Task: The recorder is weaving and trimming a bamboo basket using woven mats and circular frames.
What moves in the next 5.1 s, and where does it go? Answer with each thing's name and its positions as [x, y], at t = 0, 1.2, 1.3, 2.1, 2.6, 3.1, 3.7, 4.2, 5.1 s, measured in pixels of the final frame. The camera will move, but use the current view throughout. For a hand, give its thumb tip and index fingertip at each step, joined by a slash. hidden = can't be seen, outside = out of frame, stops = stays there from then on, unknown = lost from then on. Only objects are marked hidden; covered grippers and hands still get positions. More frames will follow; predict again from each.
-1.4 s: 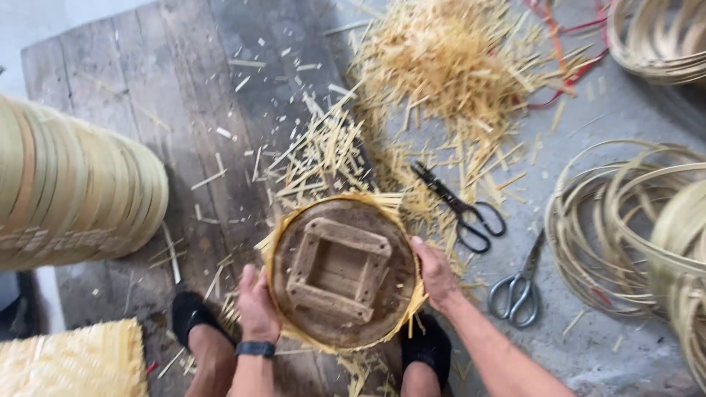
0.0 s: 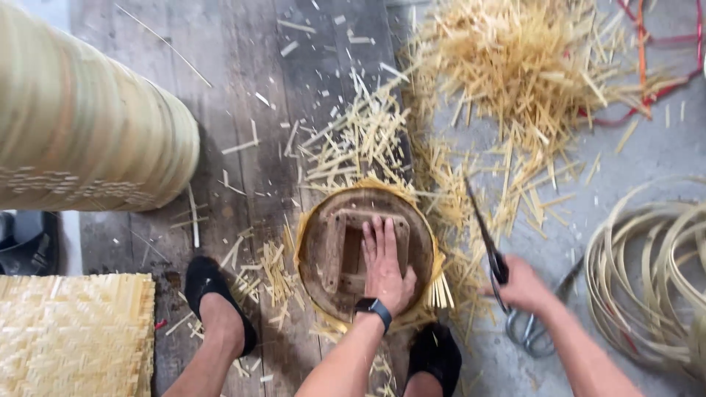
round wooden mold with square base: [366, 255] [369, 272] [367, 275] [365, 269] [364, 269] [365, 270] [367, 269] [369, 268] [366, 278]
shallow round bamboo basket: [367, 257] [369, 275] [367, 278] [365, 272] [364, 271] [365, 272] [366, 272] [368, 269] [366, 279]
black scissors: [492, 251] [443, 231] [444, 236] [449, 240] [446, 234] [443, 227] [448, 247] [447, 234] [452, 243]
left hand: [408, 265]/[383, 218] [393, 310]/[409, 252] [388, 311]/[403, 254] [418, 294]/[377, 250] [399, 312]/[381, 256] [382, 331]/[385, 270] [423, 273]/[362, 238] [410, 288]/[371, 237] [389, 322]/[392, 260]
right hand: [482, 288]/[501, 275] [454, 251]/[475, 242] [464, 251]/[475, 239] [460, 255]/[482, 242] [456, 245]/[478, 237] [455, 239]/[473, 229] [456, 268]/[479, 255] [456, 251]/[485, 239] [465, 253]/[485, 252]

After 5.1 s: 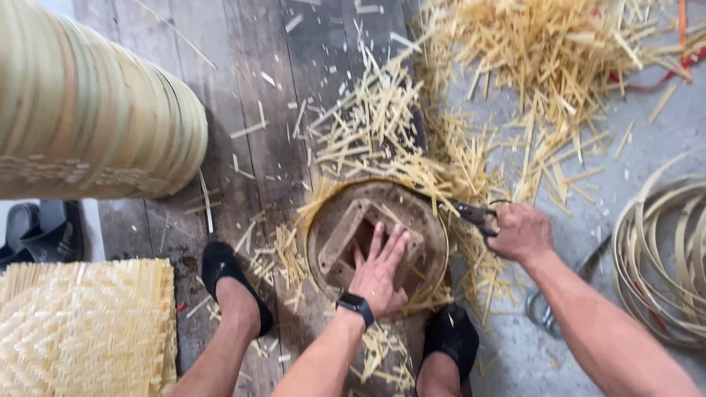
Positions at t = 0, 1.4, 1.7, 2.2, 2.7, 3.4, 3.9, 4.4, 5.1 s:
round wooden mold with square base: [375, 247] [358, 242] [360, 247] [363, 247] [366, 250] [365, 260] [402, 225] [395, 230] [358, 253]
black scissors: [466, 211] [470, 207] [444, 199] [435, 194] [439, 193] [476, 186] [518, 191] stops
left hand: [399, 290]/[402, 228] [413, 263]/[373, 220] [416, 270]/[380, 224] [406, 287]/[386, 230] [390, 306]/[395, 241] [371, 303]/[397, 260] [426, 193]/[413, 190] [403, 168]/[391, 179] [303, 247]/[298, 251]
right hand: [479, 221]/[501, 220] [490, 212]/[504, 216] [455, 214]/[473, 204] [463, 210]/[472, 201] [451, 208]/[478, 200] [489, 203]/[504, 213] [442, 249]/[446, 246] [440, 246]/[445, 247] [427, 275]/[431, 267]

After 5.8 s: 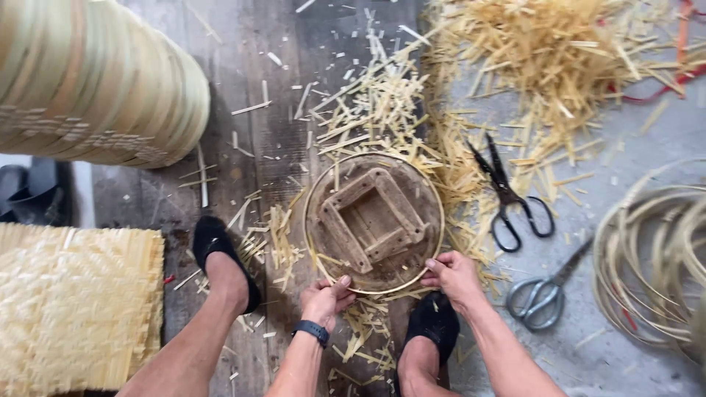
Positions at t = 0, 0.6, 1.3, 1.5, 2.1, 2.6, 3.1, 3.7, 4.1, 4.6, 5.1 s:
round wooden mold with square base: [373, 223] [401, 219] [413, 231] [417, 262] [372, 219] stops
shallow round bamboo basket: [373, 224] [382, 200] [341, 170] [352, 206] [390, 168] outside outside outside hidden hidden hidden
square woven bamboo mat: [75, 309] [75, 309] [75, 309] [75, 309] [75, 309] [75, 309] [75, 309] [75, 309] [95, 311] [98, 301] [110, 291]
left hand: [344, 281]/[336, 283] [368, 258]/[344, 245] [244, 134]/[254, 169] [281, 153]/[289, 169] [381, 259]/[396, 232] outside outside [176, 297]/[105, 269] [132, 350]/[124, 372] [151, 339]/[157, 348] [166, 324]/[178, 329]
right hand: [428, 263]/[432, 264] [397, 219]/[390, 200] [464, 244]/[432, 227] [454, 252]/[425, 249] [428, 284]/[432, 288] [430, 278]/[435, 285] [430, 277]/[436, 284] [449, 267]/[454, 271] [449, 258]/[458, 262] [453, 252]/[459, 252] [444, 273]/[448, 272]

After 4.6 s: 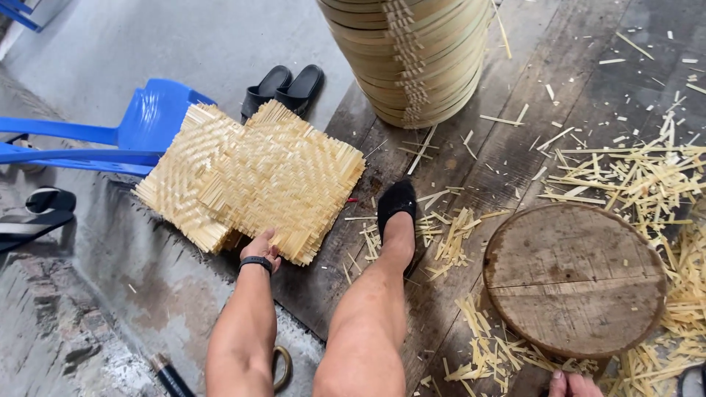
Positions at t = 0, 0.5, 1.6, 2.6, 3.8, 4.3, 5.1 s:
tall stack of bamboo baskets: [408, 57] [408, 57] [408, 57] [408, 57] [424, 24] [445, 44] [673, 41]
square woven bamboo mat: [281, 180] [286, 178] [292, 189] [552, 278] [586, 291] [576, 287] [636, 332]
left hand: [274, 231]/[269, 240] [285, 229]/[286, 239] [237, 221]/[237, 208] [490, 257]/[477, 250] [448, 123]/[395, 111] [455, 116]/[413, 103] [600, 360]/[604, 360]
right hand: [559, 370]/[566, 376] [548, 382]/[552, 383] [563, 383]/[568, 389] [612, 343]/[649, 345] [554, 321]/[580, 296] [563, 315]/[588, 281] [560, 328]/[583, 303]

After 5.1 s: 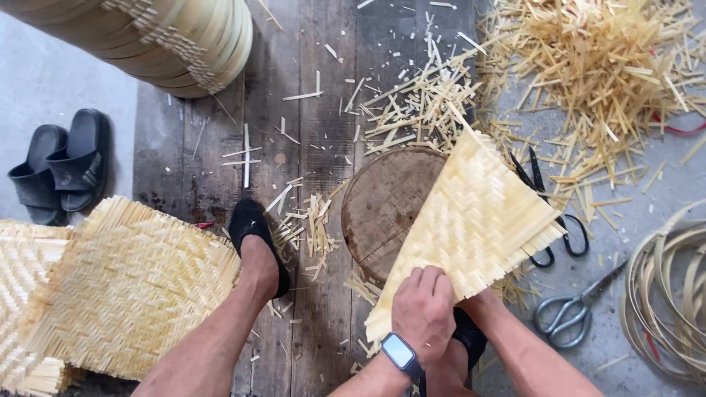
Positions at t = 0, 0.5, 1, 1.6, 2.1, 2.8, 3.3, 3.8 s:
square woven bamboo mat: [469, 226] [397, 213] [388, 203] [426, 207] stops
thin bamboo hoop: hidden hidden outside outside outside [507, 263] [473, 241] [450, 207]
left hand: [438, 287]/[439, 286] [344, 228]/[327, 232] [340, 219]/[322, 224] [539, 263]/[556, 217] [468, 285]/[488, 355] [365, 206]/[393, 229] [346, 177]/[355, 204] [322, 182]/[338, 199]
right hand: [418, 261]/[421, 230] [406, 260]/[413, 220] outside outside [482, 384]/[497, 382] [703, 202]/[660, 173] [643, 200]/[595, 211] [600, 180]/[560, 189]

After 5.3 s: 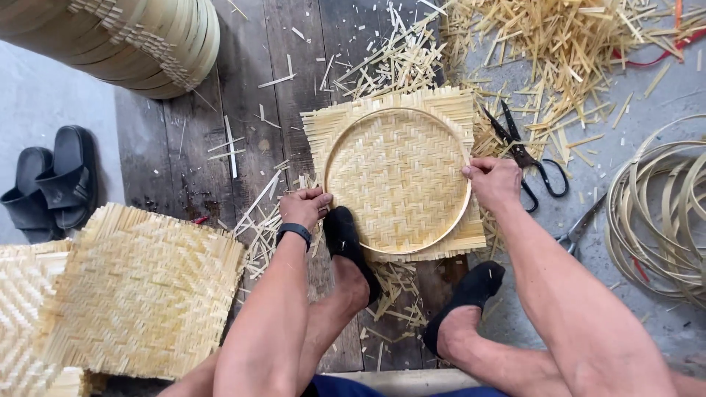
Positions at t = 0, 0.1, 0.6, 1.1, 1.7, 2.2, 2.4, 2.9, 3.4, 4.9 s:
square woven bamboo mat: [395, 176] [395, 176] [395, 187] [405, 171] [403, 191] [400, 190] [403, 188] [396, 206] [400, 198] [414, 214]
thin bamboo hoop: [397, 180] [395, 184] [399, 196] [406, 189] [404, 201] [399, 201] [401, 199] [395, 212] [397, 200] [409, 215]
left hand: [328, 196]/[323, 193] [326, 198]/[321, 194] [329, 187]/[317, 178] [388, 114]/[388, 104] [392, 125]/[379, 128] [396, 116]/[376, 139] [360, 133]/[348, 154] [335, 159]/[334, 176] [323, 148]/[330, 159] [338, 186]/[337, 186]
right hand: [464, 172]/[471, 166] [465, 171]/[471, 166] [417, 204]/[435, 161] [377, 249]/[376, 218] [423, 117]/[433, 117] [450, 135]/[446, 170] [455, 134]/[450, 170] [502, 170]/[500, 171] outside [499, 215]/[485, 212]

